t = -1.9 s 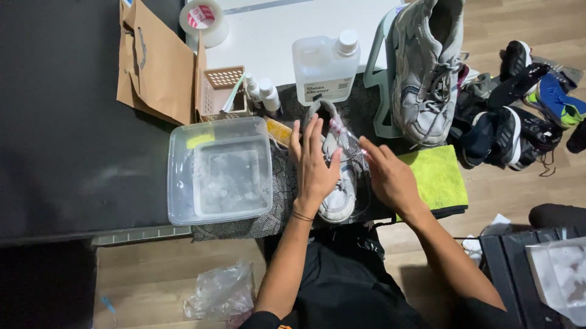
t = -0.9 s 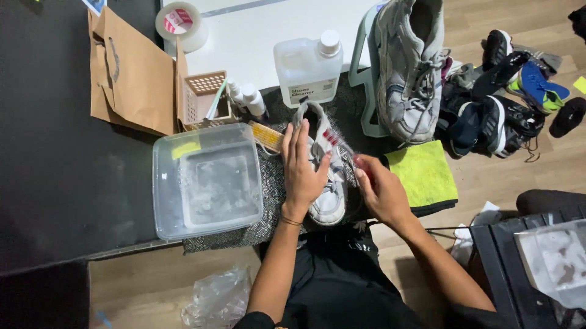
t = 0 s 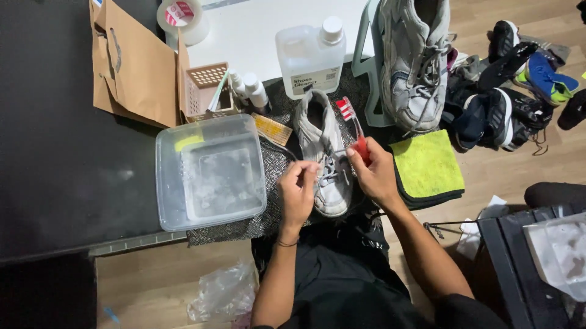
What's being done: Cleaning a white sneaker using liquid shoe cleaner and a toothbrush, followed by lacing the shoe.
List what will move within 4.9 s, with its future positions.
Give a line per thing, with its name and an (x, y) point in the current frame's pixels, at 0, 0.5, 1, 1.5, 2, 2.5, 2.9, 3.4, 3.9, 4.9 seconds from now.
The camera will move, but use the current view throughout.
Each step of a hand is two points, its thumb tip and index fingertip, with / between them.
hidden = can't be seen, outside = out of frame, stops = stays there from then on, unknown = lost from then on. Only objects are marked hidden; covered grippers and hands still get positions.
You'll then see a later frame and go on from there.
red and white toothbrush: (357, 131) (322, 119) (320, 106) (238, 146) (237, 131) (235, 133) (219, 166) stops
left hand: (314, 163)/(320, 166) (315, 132)/(321, 128) (310, 131)/(312, 141) (310, 141)/(313, 131) (316, 145)/(318, 132) (315, 146)/(316, 139) (313, 141)/(315, 133) (303, 129)/(312, 129) (323, 144)/(311, 148) (303, 150)/(318, 131)
right hand: (349, 152)/(350, 155) (333, 135)/(324, 120) (331, 131)/(331, 111) (249, 142)/(246, 135) (250, 120)/(242, 119) (249, 123)/(244, 117) (234, 139)/(233, 129) (335, 122)/(330, 122) (341, 146)/(338, 149) (344, 148)/(340, 142)

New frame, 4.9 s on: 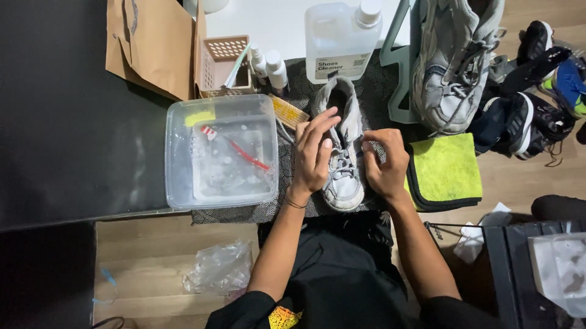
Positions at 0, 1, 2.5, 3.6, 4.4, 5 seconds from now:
left hand: (325, 138)/(343, 119) (332, 156)/(347, 124) (330, 133)/(338, 129) (331, 133)/(336, 131) (328, 132)/(334, 130) (337, 137)/(334, 131)
right hand: (366, 140)/(364, 134) (359, 151)/(353, 147) (350, 162)/(351, 151) (379, 148)/(382, 150) (426, 161)/(422, 164) (349, 155)/(350, 152)

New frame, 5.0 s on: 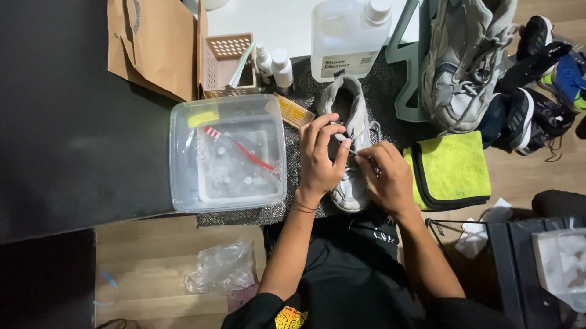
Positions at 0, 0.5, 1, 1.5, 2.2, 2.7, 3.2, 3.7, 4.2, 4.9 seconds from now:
left hand: (347, 138)/(344, 132) (334, 140)/(344, 146) (338, 147)/(349, 150) (343, 139)/(346, 141) stops
right hand: (358, 157)/(359, 153) (379, 146)/(383, 141) (355, 143)/(358, 144) (349, 156)/(359, 154) (349, 161)/(355, 158) (360, 161)/(359, 160) (359, 166)/(357, 160) (372, 181)/(366, 173) (360, 179)/(353, 171) (365, 175)/(364, 169)

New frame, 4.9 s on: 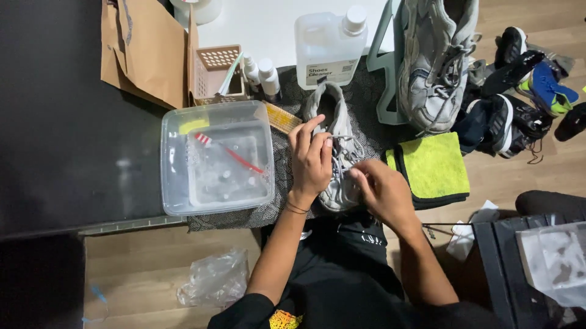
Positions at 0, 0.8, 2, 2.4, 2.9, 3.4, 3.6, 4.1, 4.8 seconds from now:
gray shoelace: (342, 165) (332, 170) (341, 157) stops
left hand: (328, 139)/(329, 140) (329, 135)/(331, 135) (329, 144)/(331, 143) (321, 149)/(340, 147) (334, 151)/(333, 146) (333, 154)/(330, 148) (325, 153)/(330, 145) (324, 152)/(332, 151) (337, 164)/(336, 157)
right hand: (351, 175)/(350, 170) (310, 216)/(312, 216) (348, 145)/(348, 144) (342, 163)/(339, 154) (342, 162)/(358, 131) (343, 168)/(345, 136) (342, 162)/(355, 147) (343, 161)/(348, 155) (342, 160)/(347, 150)

